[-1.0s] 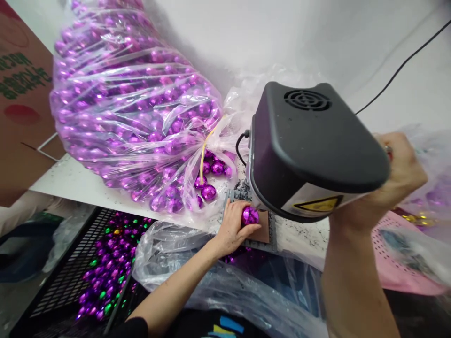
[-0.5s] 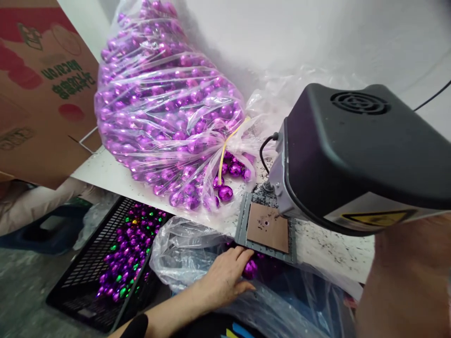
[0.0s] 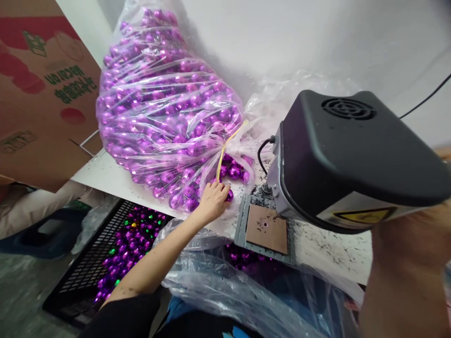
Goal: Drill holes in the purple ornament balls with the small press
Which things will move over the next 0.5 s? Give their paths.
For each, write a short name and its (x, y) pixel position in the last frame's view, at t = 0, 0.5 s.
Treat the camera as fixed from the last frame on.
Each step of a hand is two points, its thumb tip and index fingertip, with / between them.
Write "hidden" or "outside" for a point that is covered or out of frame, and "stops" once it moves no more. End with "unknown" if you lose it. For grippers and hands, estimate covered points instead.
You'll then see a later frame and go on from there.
purple ornament ball: (228, 194) (250, 214)
left hand: (229, 200)/(232, 186) (250, 209)/(253, 201)

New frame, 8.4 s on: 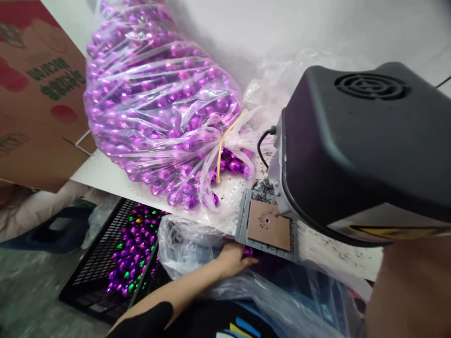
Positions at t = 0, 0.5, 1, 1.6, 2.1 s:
purple ornament ball: (214, 200) (214, 200) (223, 191) (228, 190) (234, 199)
left hand: (258, 267)/(252, 243) (232, 223)/(239, 225) (226, 197)/(231, 193) (231, 190)/(230, 185) (233, 199)/(239, 188)

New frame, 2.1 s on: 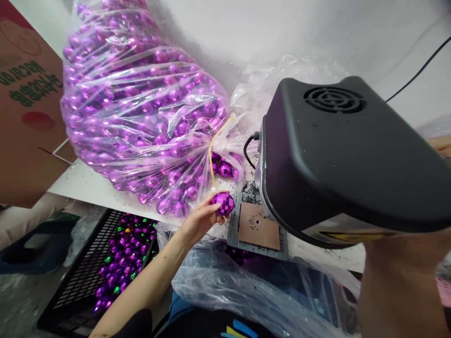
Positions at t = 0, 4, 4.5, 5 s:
large clear bag of purple balls: (141, 113) (155, 129) (155, 113) (145, 117)
left hand: (222, 204)/(228, 193) (99, 175)/(87, 171) (148, 144)/(143, 137) (163, 134)/(165, 129)
right hand: (404, 145)/(377, 158) (196, 230)/(199, 213) (191, 158)/(192, 159) (183, 164)/(183, 162)

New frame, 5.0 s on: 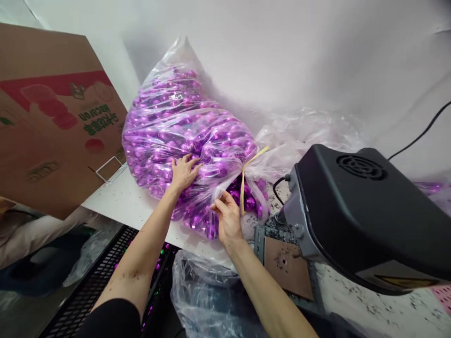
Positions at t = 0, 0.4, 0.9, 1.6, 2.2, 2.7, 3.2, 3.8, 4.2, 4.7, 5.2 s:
purple ornament ball: hidden hidden hidden hidden hidden hidden hidden hidden (276, 258) (282, 254) (285, 260)
left hand: (198, 164)/(199, 159) (209, 165)/(212, 155) (221, 170)/(222, 170) (235, 199)/(235, 181) (221, 234)/(224, 238) (229, 190)/(234, 191) (225, 201)/(231, 197) (241, 228)/(244, 209) (271, 250)/(275, 242) (287, 261)/(282, 242) (302, 270)/(293, 250)

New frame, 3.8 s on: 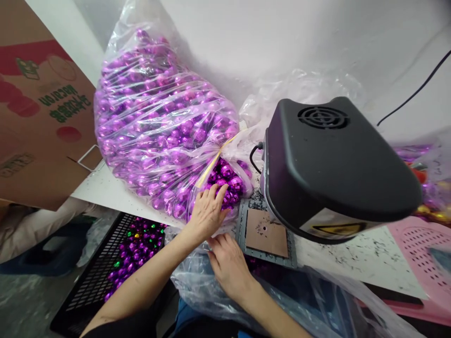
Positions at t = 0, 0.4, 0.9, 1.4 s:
purple ornament ball: hidden (251, 225) (260, 222) (263, 227)
left hand: (223, 203)/(225, 185) (245, 219)/(252, 212) (263, 227)/(261, 212) (277, 234)/(271, 218)
right hand: (210, 252)/(204, 242) (248, 281)/(236, 263) (307, 277)/(290, 256) (347, 254)/(331, 240)

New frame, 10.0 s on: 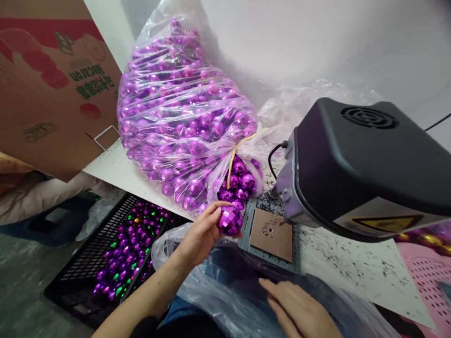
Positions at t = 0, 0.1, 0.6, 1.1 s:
purple ornament ball: (230, 221) (236, 229) (252, 242) (258, 225)
left hand: (223, 208)/(231, 204) (230, 216)/(243, 217) (252, 237)/(253, 232) (265, 227)/(259, 215)
right hand: (272, 297)/(257, 271) (271, 281)/(262, 252) (263, 280)/(264, 247) (305, 318)/(296, 277)

